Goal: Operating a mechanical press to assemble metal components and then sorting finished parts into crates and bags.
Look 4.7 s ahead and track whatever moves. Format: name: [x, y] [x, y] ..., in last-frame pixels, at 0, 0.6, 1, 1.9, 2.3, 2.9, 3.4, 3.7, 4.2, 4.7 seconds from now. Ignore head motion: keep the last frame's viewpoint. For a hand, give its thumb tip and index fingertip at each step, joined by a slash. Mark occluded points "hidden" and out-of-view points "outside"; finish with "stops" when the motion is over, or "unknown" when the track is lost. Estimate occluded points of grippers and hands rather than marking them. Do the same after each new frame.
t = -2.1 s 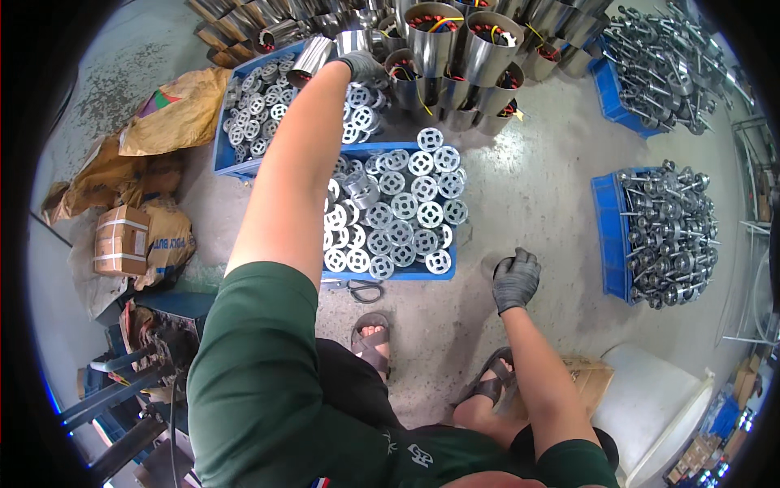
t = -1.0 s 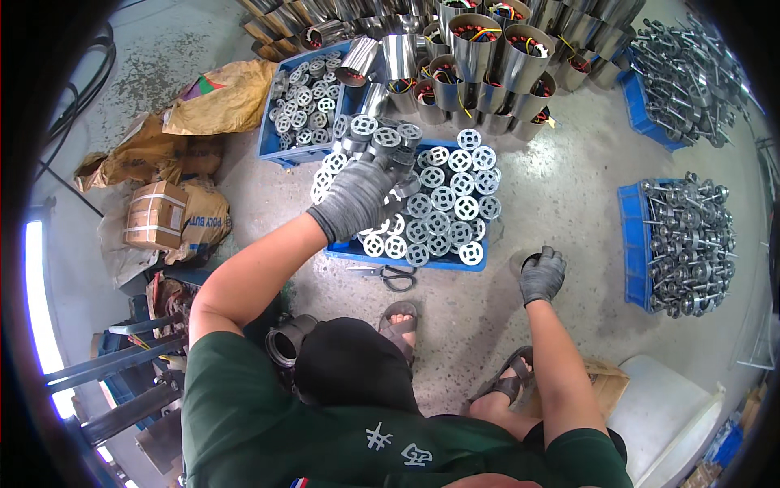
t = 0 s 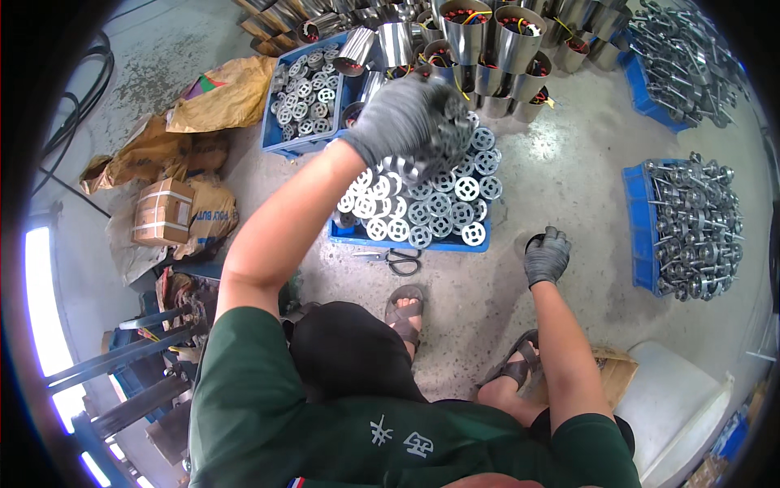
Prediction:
wrapped bundle of perforated metal discs: [436, 137] [452, 228] [442, 244] [441, 246] [451, 223] [439, 192] [436, 210] stops
blue crate of metal discs: [414, 198] [414, 198] [414, 198] [414, 198] [414, 198] [414, 198] [414, 198] [414, 198] [414, 198] [416, 181]
black-handled scissors: [392, 260] [392, 260] [392, 260] [392, 260] [392, 260] [392, 260] [396, 258] [392, 261] [366, 293] [366, 293]
left hand: [441, 111]/[440, 92] [441, 285]/[461, 279] [427, 298]/[438, 295] [411, 265]/[428, 244] [398, 206]/[411, 204] [426, 225]/[417, 189] [379, 260]/[382, 249] [383, 267]/[383, 258] [329, 244]/[327, 242] [330, 153]/[347, 155]
right hand: [541, 237]/[549, 231] [531, 235]/[545, 216] [462, 242]/[480, 217] [464, 223]/[466, 218] [518, 186]/[495, 184] [466, 160]/[491, 137] stops

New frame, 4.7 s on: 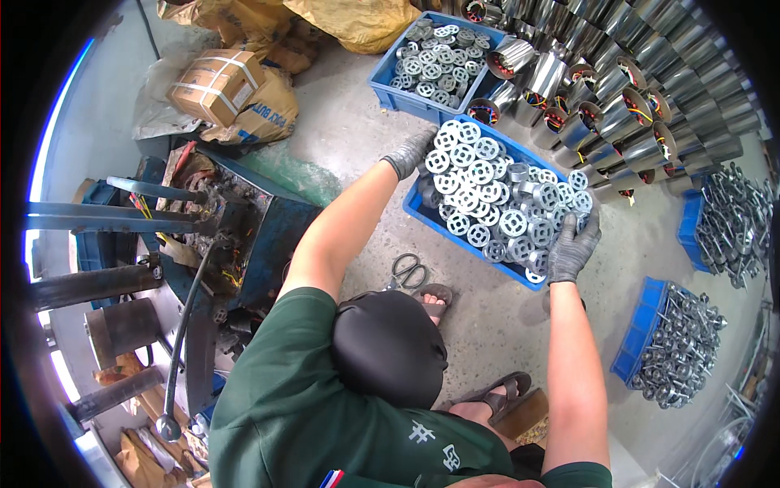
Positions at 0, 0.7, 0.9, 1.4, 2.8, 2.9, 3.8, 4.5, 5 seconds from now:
wrapped bundle of perforated metal discs: [526, 232] [526, 232] [531, 235] [539, 234] [461, 209] [445, 198] [440, 179] stops
blue crate of metal discs: [502, 199] [497, 201] [492, 209] [492, 211] [423, 187] [415, 176] stops
left hand: [436, 127]/[447, 138] [434, 153]/[447, 155] [421, 172]/[436, 174] [424, 241]/[411, 233] [340, 192]/[333, 189] [334, 177]/[319, 179] [371, 137]/[354, 118] [469, 180]/[477, 154] [482, 186]/[484, 156]
right hand: [570, 214]/[594, 207] [570, 209]/[591, 197] [565, 205]/[588, 189] [592, 211]/[570, 203] [514, 215]/[489, 196] [499, 204]/[473, 182] [497, 223]/[500, 217] [574, 317]/[592, 303] [582, 407]/[600, 380]

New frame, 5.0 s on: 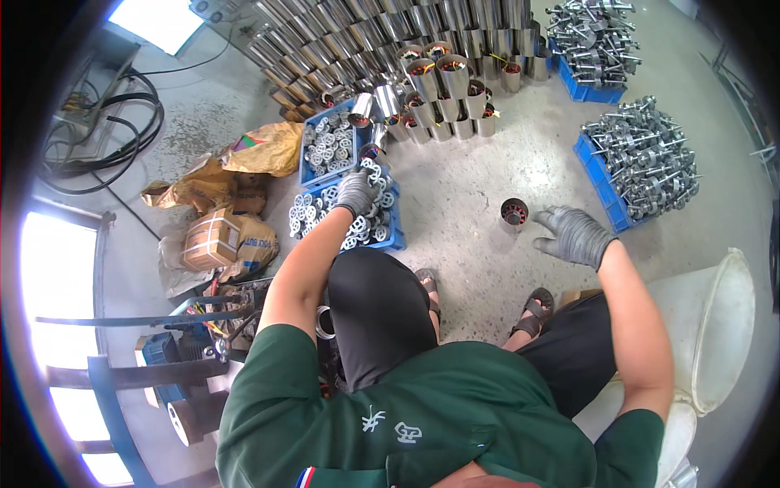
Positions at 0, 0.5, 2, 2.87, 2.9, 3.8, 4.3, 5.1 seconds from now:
black waist bag with strap: hidden [636, 449] [619, 465] [534, 227] [533, 225] [538, 202] [533, 203] [531, 205]
steel cylinder motor housing: [388, 100] [388, 100] [388, 100] [386, 99] [387, 101] [418, 147] [430, 154] [430, 154]
steel cylinder motor housing: [362, 110] [362, 110] [362, 110] [362, 110] [362, 110] [362, 110] [362, 110] [395, 145]
left hand: [377, 187]/[370, 173] [411, 152]/[412, 143] [487, 153]/[489, 141] [388, 111]/[380, 112] [390, 107]/[381, 106] [403, 158]/[411, 149] [406, 146]/[415, 137] [387, 143]/[390, 140]
right hand: [538, 243]/[537, 218] [531, 219]/[537, 209] [639, 473]/[653, 456] [563, 232]/[561, 206] [559, 227]/[555, 203] [557, 208]/[562, 191] [552, 207]/[555, 196] [551, 211]/[552, 197]

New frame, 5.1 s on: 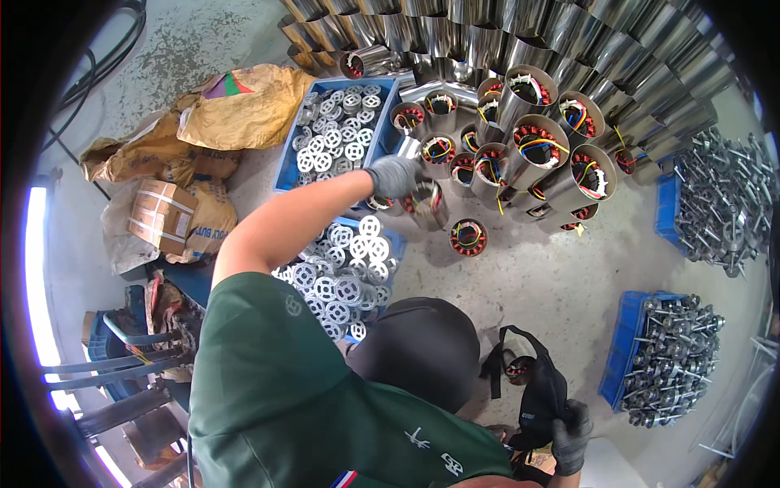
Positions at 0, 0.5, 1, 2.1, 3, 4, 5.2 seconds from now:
steel cylinder motor housing: [425, 203] [428, 232] stops
steel cylinder motor housing: [440, 110] [440, 110] [440, 110] [441, 108] [439, 137] stops
steel cylinder motor housing: hidden hidden hidden [422, 93] [422, 93] [428, 91] [455, 79]
left hand: [416, 189]/[421, 179] [406, 146]/[406, 139] [383, 160]/[383, 152] [441, 129]/[446, 112] [397, 142]/[408, 124] [416, 96]/[418, 90] [436, 75]/[435, 67]

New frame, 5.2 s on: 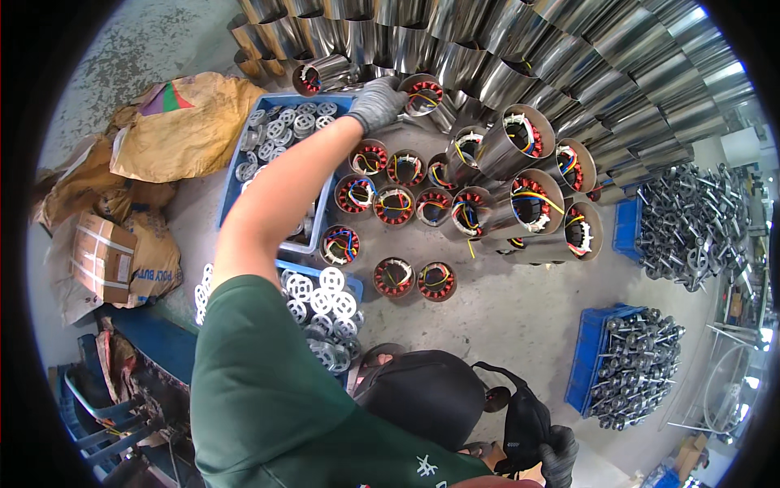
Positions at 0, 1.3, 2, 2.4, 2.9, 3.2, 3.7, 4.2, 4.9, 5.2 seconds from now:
steel cylinder motor housing: [425, 101] [432, 149] stops
steel cylinder motor housing: hidden [390, 112] [372, 100] [396, 195] [426, 196] stops
steel cylinder motor housing: [432, 118] [432, 118] [432, 118] [432, 118] [432, 118] [433, 118] [404, 103] [388, 146] stops
steel cylinder motor housing: [323, 76] [323, 76] [323, 76] [323, 76] [323, 76] [323, 76] [323, 76] [323, 76] [323, 70] [342, 62]
left hand: [402, 95]/[401, 85] [396, 107]/[402, 99] [352, 119]/[354, 106] [368, 216]/[375, 199] [390, 118]/[386, 114] [420, 118]/[415, 120] [400, 99]/[401, 85] [379, 168]/[388, 156] [318, 73]/[302, 71] [328, 65]/[320, 59]
right hand: [540, 448]/[550, 433] [541, 456]/[552, 441] [537, 448]/[546, 432] [540, 443]/[551, 427] [539, 446]/[550, 430] [545, 452]/[555, 437] [545, 446]/[555, 430] stops

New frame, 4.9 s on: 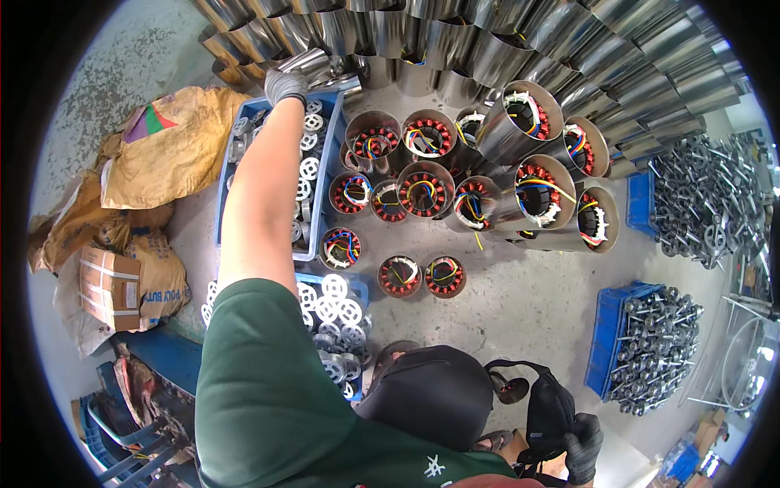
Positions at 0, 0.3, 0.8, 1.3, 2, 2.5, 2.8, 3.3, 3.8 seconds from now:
black waist bag with strap: [548, 415] [547, 411] [549, 410] [544, 413] [544, 412] [547, 408] [554, 421] [558, 438] [570, 455]
steel cylinder motor housing: [303, 67] [319, 57] [457, 112] stops
steel cylinder motor housing: [344, 87] [344, 87] [344, 87] [354, 73] [372, 73] [315, 153] [355, 191] [365, 192] [365, 192]
left hand: [298, 70]/[282, 71] [304, 62]/[295, 57] [440, 125]/[454, 106] [358, 82]/[365, 76] [357, 85]/[362, 78] [300, 184]/[291, 175] [349, 210]/[344, 202] [392, 261]/[383, 248] [430, 265]/[406, 257]
right hand: [564, 438]/[576, 420] [564, 433]/[574, 416] [564, 431]/[575, 415] [560, 437]/[571, 419] [562, 435]/[571, 418] [564, 433]/[574, 416] [568, 444]/[580, 427] [567, 465]/[586, 445] [573, 484]/[592, 468]

